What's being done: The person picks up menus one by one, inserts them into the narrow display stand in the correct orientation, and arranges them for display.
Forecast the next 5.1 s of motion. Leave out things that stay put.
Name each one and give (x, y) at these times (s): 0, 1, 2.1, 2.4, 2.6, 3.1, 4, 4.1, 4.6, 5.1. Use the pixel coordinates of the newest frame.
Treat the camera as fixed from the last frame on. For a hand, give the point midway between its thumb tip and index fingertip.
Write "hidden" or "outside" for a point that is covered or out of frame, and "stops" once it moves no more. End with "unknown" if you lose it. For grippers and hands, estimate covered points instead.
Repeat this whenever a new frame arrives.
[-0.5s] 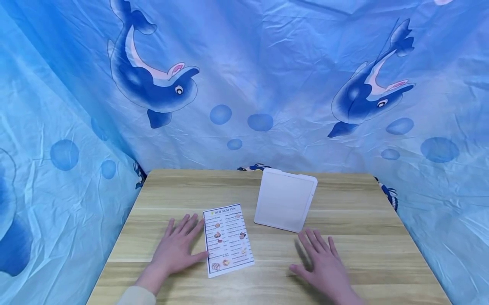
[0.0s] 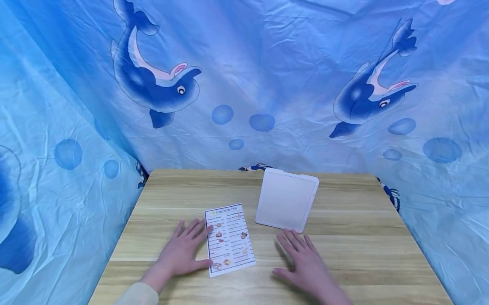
right hand: (271, 256) (245, 251) (238, 254) (238, 254) (238, 254) (238, 255) (245, 248) stops

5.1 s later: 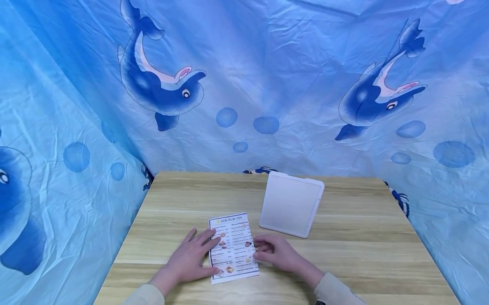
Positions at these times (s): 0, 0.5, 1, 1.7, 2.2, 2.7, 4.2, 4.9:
printed dim sum menu sheet: (232, 247) (232, 247) (233, 246) (232, 247) (233, 243) (238, 237) (239, 226) (242, 223)
right hand: (249, 251) (247, 248) (250, 243) (246, 249) (246, 246) (250, 237) (259, 235) (261, 233)

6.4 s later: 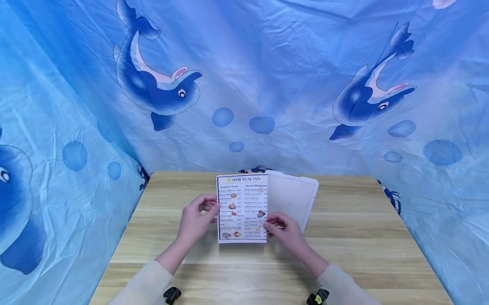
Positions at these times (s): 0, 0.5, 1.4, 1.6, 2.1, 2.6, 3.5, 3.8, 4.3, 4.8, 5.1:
printed dim sum menu sheet: (243, 209) (262, 191) (294, 166) (296, 163) (303, 154) (304, 147) (303, 145) (303, 145) (303, 146) stops
left hand: (214, 204) (234, 184) (265, 156) (268, 152) (274, 142) (275, 136) stops
right hand: (261, 226) (279, 209) (310, 181) (314, 177) (319, 169) (319, 162) stops

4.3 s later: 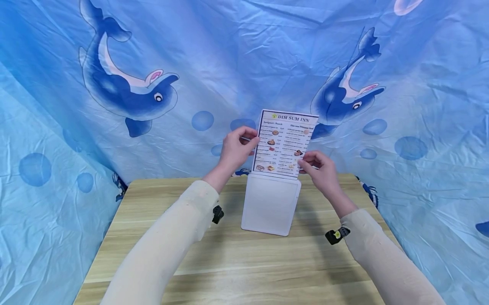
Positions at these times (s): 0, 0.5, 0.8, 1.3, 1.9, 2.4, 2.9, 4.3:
printed dim sum menu sheet: (283, 147) (284, 148) (285, 150) (284, 150) (283, 153) (281, 156) (281, 159) (279, 160)
left hand: (256, 136) (256, 138) (257, 138) (257, 140) (256, 143) (255, 148) (254, 149) (253, 141)
right hand: (297, 160) (298, 162) (298, 163) (298, 164) (297, 165) (296, 169) (297, 163) (301, 151)

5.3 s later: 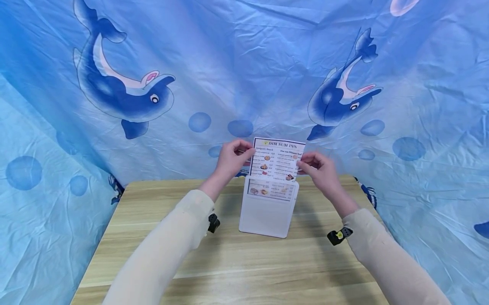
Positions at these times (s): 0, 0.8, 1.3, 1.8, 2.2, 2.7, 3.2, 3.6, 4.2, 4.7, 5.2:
printed dim sum menu sheet: (274, 172) (274, 177) (274, 178) (274, 179) (273, 179) (273, 182) (272, 185) (272, 189) stops
left hand: (250, 149) (250, 156) (250, 157) (250, 158) (249, 158) (249, 153) (249, 156) (249, 159) stops

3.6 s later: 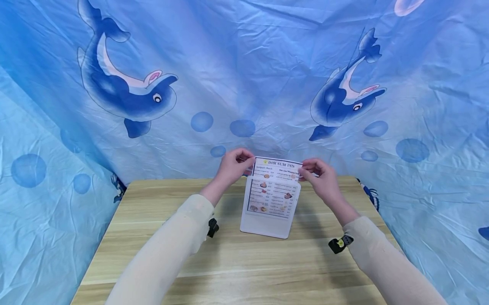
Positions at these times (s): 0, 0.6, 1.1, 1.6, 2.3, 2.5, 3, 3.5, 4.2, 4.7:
printed dim sum menu sheet: (274, 189) (273, 190) (273, 190) (274, 191) (273, 193) (274, 195) (274, 199) stops
left hand: (251, 159) (250, 160) (251, 158) (252, 161) (252, 162) (252, 164) (252, 170) (252, 172) stops
right hand: (297, 168) (296, 169) (296, 170) (296, 169) (295, 169) (296, 170) (296, 176) (295, 179) (291, 176) (287, 181)

